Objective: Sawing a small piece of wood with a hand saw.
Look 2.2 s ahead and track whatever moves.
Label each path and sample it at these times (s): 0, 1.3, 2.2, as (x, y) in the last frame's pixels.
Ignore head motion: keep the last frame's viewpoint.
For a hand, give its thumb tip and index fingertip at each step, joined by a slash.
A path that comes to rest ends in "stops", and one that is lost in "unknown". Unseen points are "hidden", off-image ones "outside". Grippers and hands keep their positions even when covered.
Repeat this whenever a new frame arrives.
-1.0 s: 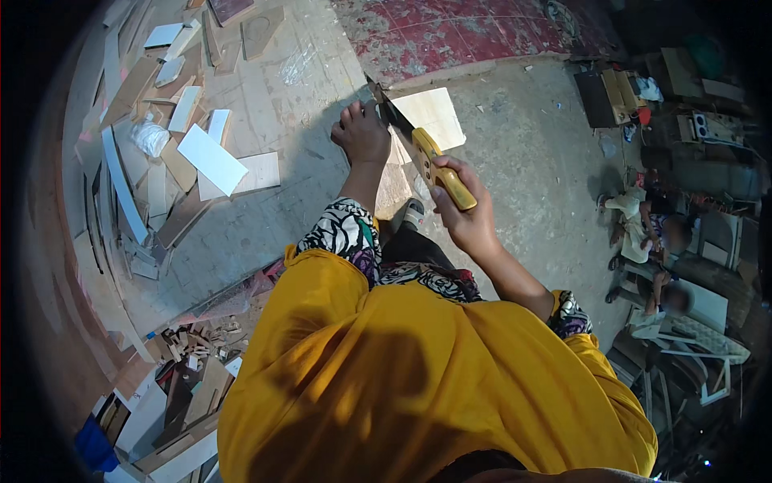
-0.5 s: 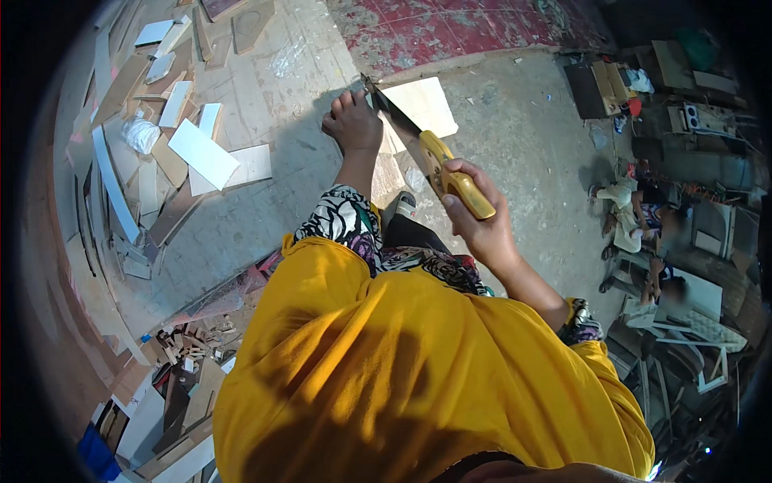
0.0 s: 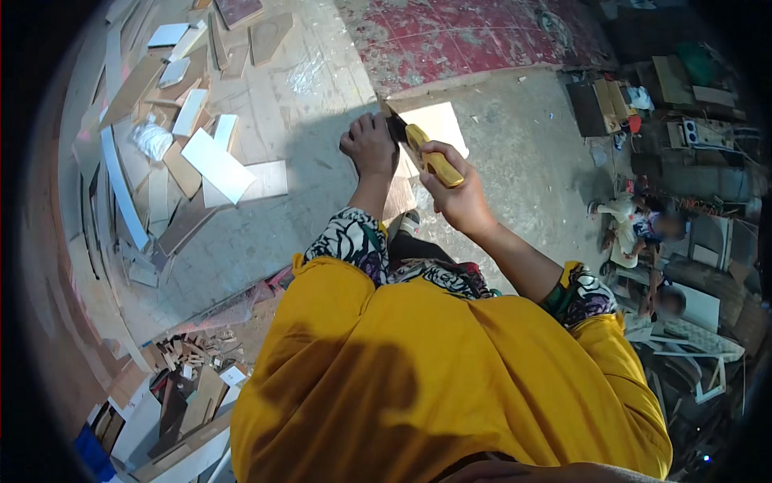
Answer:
hand saw with yellow handle: (419, 141) (433, 151) (450, 177)
right hand: (423, 175)/(424, 152) (434, 184)/(438, 161) (464, 222)/(465, 192)

